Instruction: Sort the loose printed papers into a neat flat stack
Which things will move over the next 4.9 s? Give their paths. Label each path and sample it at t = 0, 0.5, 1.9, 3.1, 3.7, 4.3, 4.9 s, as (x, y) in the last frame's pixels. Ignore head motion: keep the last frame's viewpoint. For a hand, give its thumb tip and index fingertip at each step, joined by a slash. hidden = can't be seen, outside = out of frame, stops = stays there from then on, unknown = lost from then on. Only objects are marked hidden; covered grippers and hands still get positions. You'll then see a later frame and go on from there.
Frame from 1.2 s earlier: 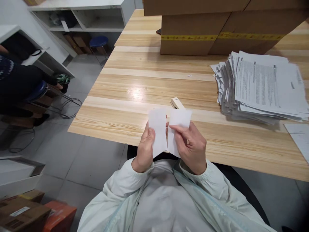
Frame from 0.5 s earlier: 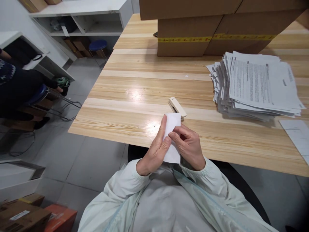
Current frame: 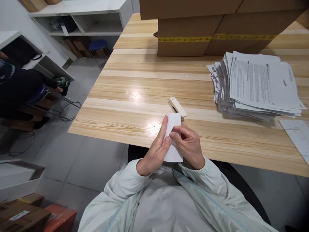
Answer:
blank white paper slips: (173, 137) (172, 137) (163, 138) (176, 132) (177, 140) (185, 145) (186, 141)
left hand: (170, 137)/(166, 115) (170, 135)/(165, 116) (172, 143)/(172, 122) (168, 133)/(162, 123) (166, 134)/(164, 135) (183, 147)/(180, 138) (183, 145)/(183, 133)
right hand: (167, 132)/(167, 131) (167, 130)/(168, 134) (172, 137)/(169, 116) (186, 133)/(188, 129) (192, 134)/(192, 132) (190, 107)/(188, 105) (182, 110)/(179, 108)

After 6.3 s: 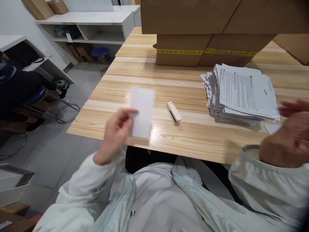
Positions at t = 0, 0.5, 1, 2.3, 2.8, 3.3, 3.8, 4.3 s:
blank white paper slips: (141, 113) (127, 92) hidden (127, 93) stops
white paper slips with a printed rectangle: (272, 129) (283, 130) (294, 153) (161, 144) (163, 141) (163, 136) (164, 133) (159, 131)
left hand: (138, 119)/(139, 112) (124, 92)/(123, 84) unknown

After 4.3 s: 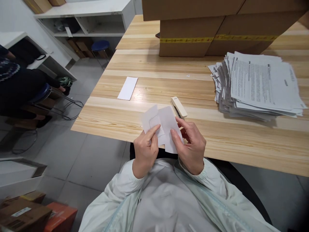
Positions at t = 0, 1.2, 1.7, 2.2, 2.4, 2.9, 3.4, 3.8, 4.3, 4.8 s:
white paper slips with a printed rectangle: (163, 128) (161, 130) (161, 130) (161, 131) (161, 131) (164, 132) (164, 130) (162, 128) (175, 131) (178, 132)
left hand: (157, 131)/(161, 124) (163, 130)/(168, 127) (162, 129)/(168, 128) (165, 131)/(167, 128) (166, 132)/(167, 130) (159, 131)/(157, 133) (153, 129)/(149, 132) (161, 132)/(146, 114) (169, 135)/(153, 111) (170, 134)/(168, 125)
right hand: (173, 131)/(173, 119) (171, 130)/(169, 130) (172, 131)/(170, 130) (172, 131)/(170, 130) (172, 130)/(170, 130) (178, 132)/(178, 133) (194, 130)/(193, 129) (173, 135)/(173, 128) (176, 132)/(170, 130) (172, 133)/(174, 123)

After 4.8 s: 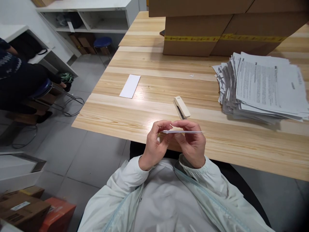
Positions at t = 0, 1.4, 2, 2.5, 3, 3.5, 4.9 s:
white paper slips with a printed rectangle: (181, 132) (201, 135) (200, 130) (200, 132) (198, 150) hidden (131, 82)
left hand: (173, 134)/(171, 124) (208, 149)/(207, 137) (201, 141)/(202, 132) (200, 140)/(201, 131) (190, 148)/(191, 145) unknown
right hand: (175, 133)/(178, 123) (199, 126)/(201, 113) (221, 111)/(215, 104) (169, 94)/(167, 95) (204, 89)/(198, 81) (207, 135)/(209, 128) (209, 133)/(208, 130)

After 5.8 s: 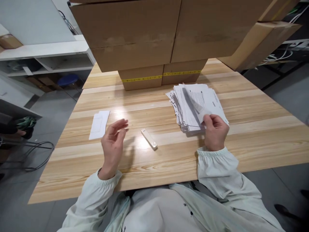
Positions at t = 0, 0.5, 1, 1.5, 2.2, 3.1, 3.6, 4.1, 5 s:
sheets printed with dense text: (200, 108) (144, 134) (121, 149) (113, 157) (119, 154) (138, 156) (136, 154) (126, 154) (136, 160)
left hand: (127, 127)/(125, 120) (137, 140)/(139, 133) (124, 159)/(94, 143) (123, 168)/(119, 150) (112, 159)/(116, 158) (87, 171)/(112, 149) (99, 173)/(118, 159) (95, 163)/(109, 153) (99, 175)/(113, 165)
right hand: (207, 115)/(206, 119) (150, 165)/(144, 165) (135, 167)/(137, 138) (124, 182)/(120, 151) (123, 189)/(123, 153) (140, 161)/(139, 160) (148, 155)/(144, 156) (165, 150)/(160, 152) (133, 162)/(139, 149)

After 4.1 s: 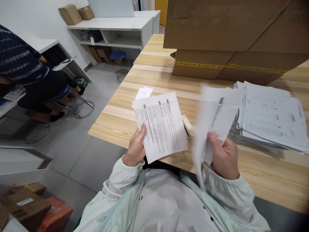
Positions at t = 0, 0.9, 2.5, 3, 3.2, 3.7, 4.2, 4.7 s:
sheets printed with dense text: (167, 128) (179, 135) (208, 155) (218, 165) (217, 164) (220, 165) (215, 172) (213, 171)
left hand: (146, 122)/(154, 121) (155, 131)/(161, 130) (185, 159)/(199, 146) (212, 172)/(216, 169) (212, 172)/(216, 169) (201, 164)/(208, 158) (201, 164)/(208, 157) (200, 165)/(208, 161)
right hand: (214, 138)/(201, 140) (178, 136)/(183, 128) (224, 148)/(227, 138) unknown

